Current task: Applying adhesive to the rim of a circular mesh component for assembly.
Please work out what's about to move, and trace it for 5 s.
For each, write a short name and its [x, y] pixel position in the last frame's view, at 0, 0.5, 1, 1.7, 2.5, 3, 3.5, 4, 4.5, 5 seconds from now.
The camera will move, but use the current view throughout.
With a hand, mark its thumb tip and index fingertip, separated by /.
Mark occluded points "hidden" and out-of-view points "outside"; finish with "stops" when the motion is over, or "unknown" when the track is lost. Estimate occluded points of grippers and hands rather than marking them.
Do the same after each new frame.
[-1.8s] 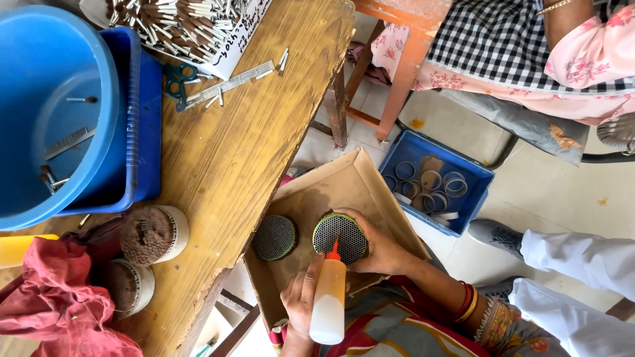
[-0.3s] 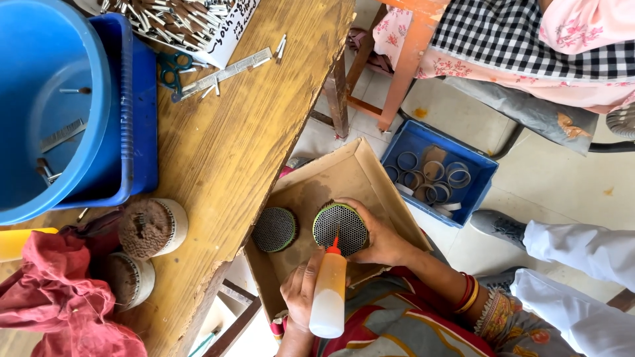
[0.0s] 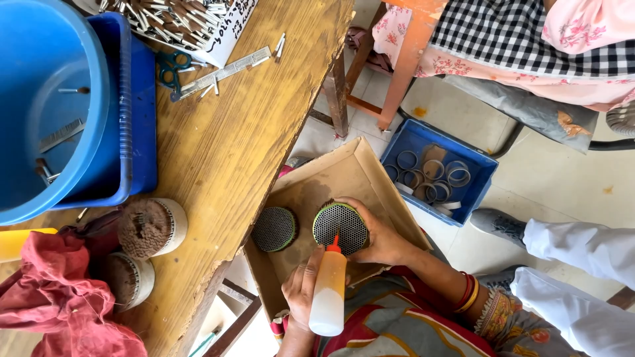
round mesh-topped bundle with green band: [339, 228] [339, 227] [338, 228] [340, 225] [342, 222] [343, 220] [343, 219] stops
right hand: [346, 261]/[336, 199] [345, 262]/[336, 199] [344, 261]/[336, 198] [345, 259]/[338, 196] [344, 257]/[340, 193] [345, 255]/[341, 190] [345, 254]/[341, 190] [346, 252]/[343, 187] stops

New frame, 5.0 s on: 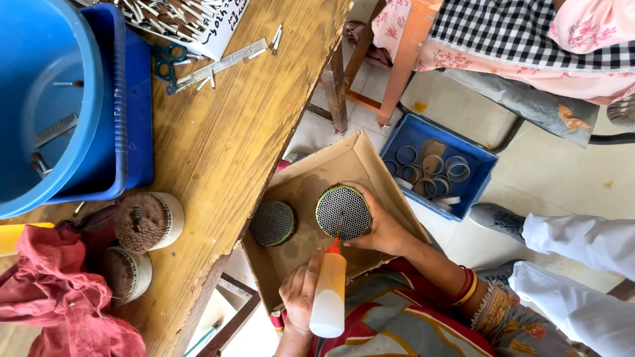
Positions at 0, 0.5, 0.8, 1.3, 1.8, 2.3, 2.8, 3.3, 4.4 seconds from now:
glue squeeze bottle with red nozzle: [328, 292] [327, 292] [327, 293] [326, 291] [327, 295] [278, 267] [285, 261] [286, 262] [95, 348]
round mesh-topped bundle with green band: [343, 212] [344, 211] [344, 209] [344, 209] [345, 209] [358, 200] [373, 188] [355, 181] [168, 274]
red cloth rag: [58, 292] [58, 292] [58, 292] [58, 292] [58, 292] [58, 292] [58, 292] [58, 292] outside
left hand: [346, 273]/[318, 247] [347, 274]/[318, 248] [347, 276]/[318, 249] [345, 273]/[316, 248] [345, 276]/[317, 250] [278, 265]/[296, 244] [279, 259]/[306, 242] [282, 262]/[307, 240] [75, 352]/[100, 306]
right hand: [343, 247]/[343, 183] [343, 246]/[345, 181] [344, 245]/[346, 180] [344, 245]/[345, 181] [345, 245]/[347, 180] [349, 233]/[368, 167] [357, 220]/[390, 154] [350, 210]/[368, 125] [102, 269]/[86, 266]

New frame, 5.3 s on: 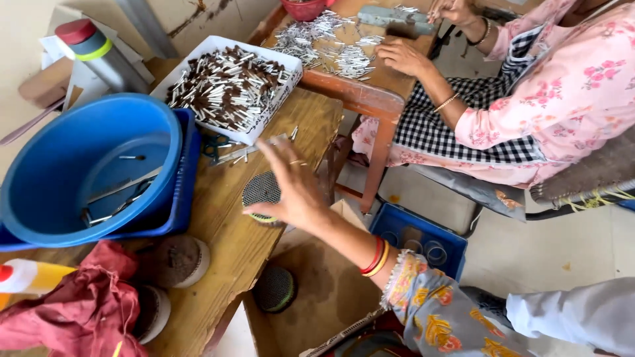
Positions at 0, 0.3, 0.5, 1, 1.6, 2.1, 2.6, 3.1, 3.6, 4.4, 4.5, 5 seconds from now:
glue squeeze bottle with red nozzle: [176, 350] [193, 348] [204, 347] [282, 345] outside outside outside stops
round mesh-topped bundle with green band: [264, 195] [292, 191] [291, 206] [345, 312] [346, 308] [349, 308] [348, 309] [349, 306] stops
right hand: [242, 214]/[259, 142] [297, 222]/[306, 144] [296, 241]/[295, 175] outside/[340, 280] [345, 349]/[338, 289] [347, 353]/[337, 289] [348, 350]/[338, 288] [348, 350]/[338, 287] [349, 349]/[338, 287] [348, 347]/[339, 285] stops

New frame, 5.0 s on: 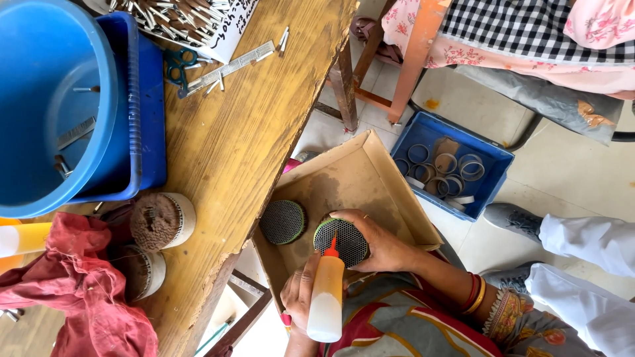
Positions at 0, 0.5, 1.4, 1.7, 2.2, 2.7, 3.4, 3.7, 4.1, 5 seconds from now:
right hand: [347, 271]/[334, 214] [348, 270]/[334, 213] [349, 269]/[334, 211] [348, 269]/[334, 211] [348, 267]/[335, 210] [347, 265]/[337, 208] [348, 264]/[337, 205] stops

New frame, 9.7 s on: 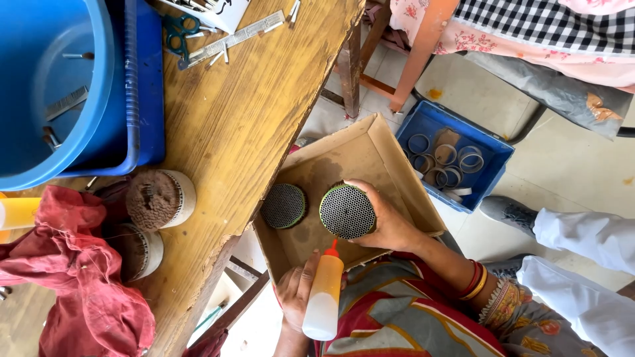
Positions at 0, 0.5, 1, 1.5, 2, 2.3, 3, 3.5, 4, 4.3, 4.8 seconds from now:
glue squeeze bottle with red nozzle: [323, 295] [321, 297] [323, 299] [299, 300] [249, 293] [222, 317] [117, 332] [118, 317] [131, 319] [123, 313] [114, 334]
round mesh-topped bundle with green band: [347, 211] [346, 211] [345, 212] [340, 212] [308, 192] [260, 150] [230, 204] stops
red cloth rag: [79, 268] [79, 268] [79, 268] [79, 268] [79, 268] [79, 268] [79, 268] [78, 278] [81, 280] [71, 287] [80, 285]
left hand: [345, 275]/[315, 251] [341, 277]/[312, 255] [344, 281]/[314, 256] [327, 287]/[300, 261] [253, 292]/[262, 257] [228, 315]/[237, 270] [101, 330]/[127, 290] [106, 315]/[128, 275] [118, 312]/[131, 274] [110, 312]/[131, 272] [91, 344]/[118, 293]
right hand: [349, 242]/[348, 181] [350, 242]/[349, 181] [349, 242]/[348, 181] [346, 241]/[345, 181] [320, 218]/[320, 140] [281, 169]/[275, 89] [131, 233]/[124, 228] [112, 266]/[53, 215] [108, 252]/[68, 216] [99, 259]/[46, 242] [131, 254]/[29, 231]

